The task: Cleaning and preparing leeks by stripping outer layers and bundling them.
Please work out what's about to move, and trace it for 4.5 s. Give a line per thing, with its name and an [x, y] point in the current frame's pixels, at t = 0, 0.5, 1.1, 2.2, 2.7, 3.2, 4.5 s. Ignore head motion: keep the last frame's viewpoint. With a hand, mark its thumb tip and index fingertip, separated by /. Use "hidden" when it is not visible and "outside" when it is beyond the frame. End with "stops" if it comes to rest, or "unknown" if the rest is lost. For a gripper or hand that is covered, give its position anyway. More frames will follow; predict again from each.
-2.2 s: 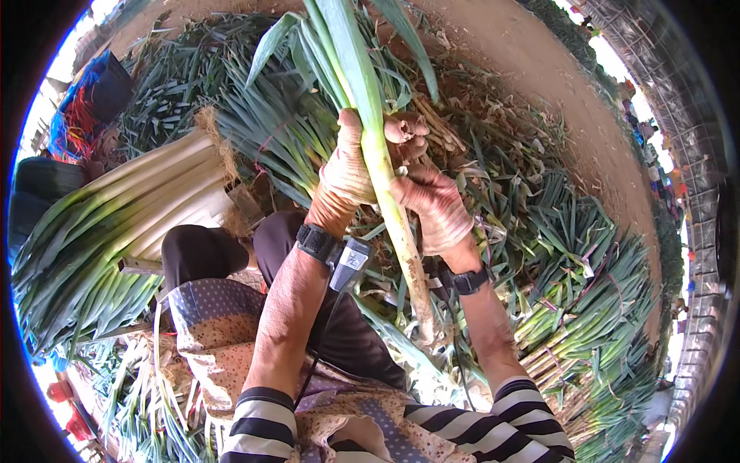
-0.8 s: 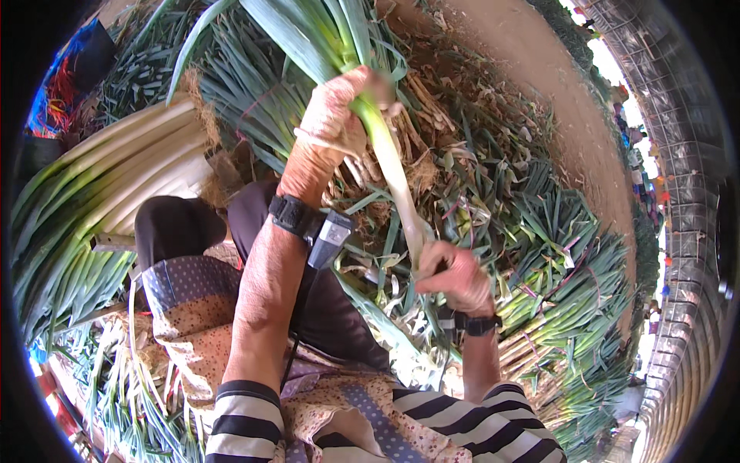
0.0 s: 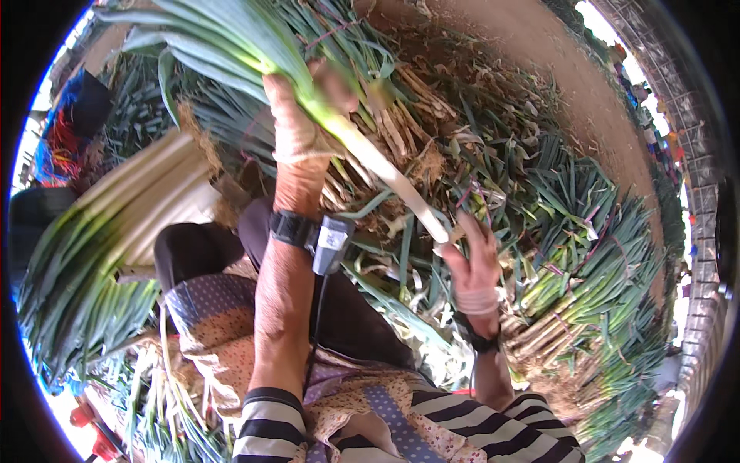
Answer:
large leek with white stalk and green leaves: [332, 120] [323, 126] [342, 144] [307, 139] [313, 144] [313, 142] [345, 146]
left hand: [263, 73]/[322, 64] [263, 93]/[326, 90] [283, 80]/[346, 94] [227, 93]/[279, 88] [230, 82]/[284, 77] [225, 80]/[276, 74] [304, 84]/[316, 102]
right hand: [441, 252]/[466, 210] [367, 144]/[365, 145] [388, 202]/[393, 173] [452, 283]/[455, 264] [425, 285]/[425, 276] [469, 284]/[471, 266] [453, 262]/[477, 228]

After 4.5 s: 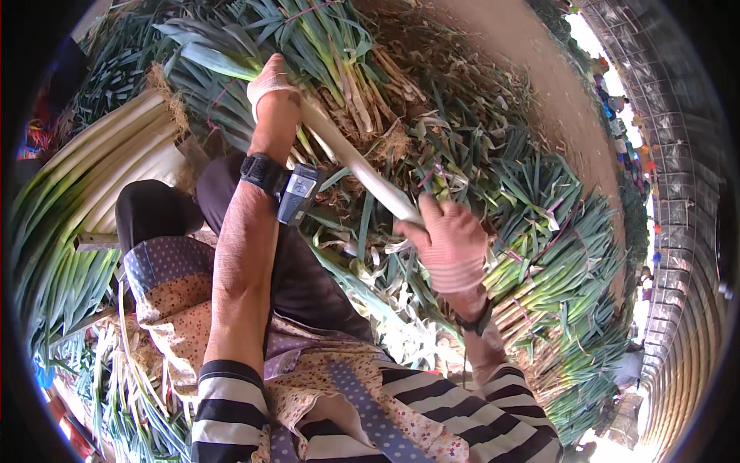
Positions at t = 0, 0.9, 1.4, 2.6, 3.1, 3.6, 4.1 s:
large leek with white stalk and green leaves: [308, 112] [325, 103] [311, 91] [317, 91] [303, 90] [289, 96] [287, 87]
left hand: [274, 52]/[283, 71] [272, 52]/[292, 68] [246, 36]/[296, 44] [249, 37]/[316, 50] [252, 33]/[303, 48] [240, 34]/[284, 44] [226, 49]/[276, 46]
right hand: [410, 230]/[435, 197] [408, 222]/[438, 185] [434, 193]/[458, 182] [339, 158]/[339, 163] [319, 191]/[347, 145] [446, 300]/[447, 296] [417, 226]/[419, 235]

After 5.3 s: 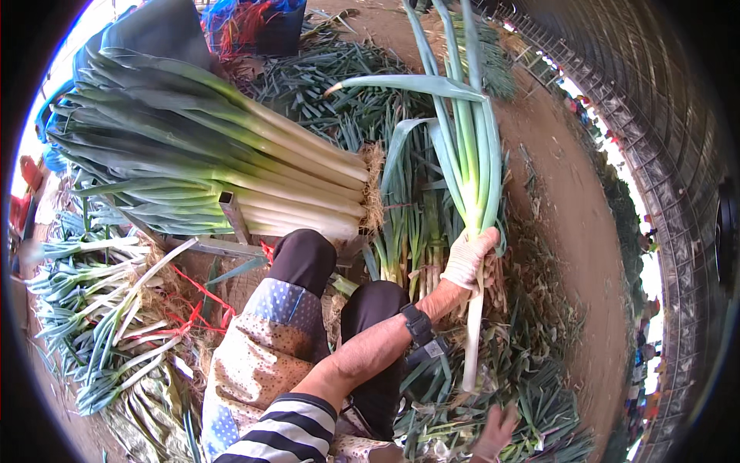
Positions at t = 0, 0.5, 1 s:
large leek with white stalk and green leaves: [478, 255] [407, 90] [258, 90]
left hand: [496, 229]/[488, 239] outside [162, 45]/[156, 37]
right hand: [480, 414]/[492, 406] [444, 236]/[456, 213] [335, 146]/[339, 135]

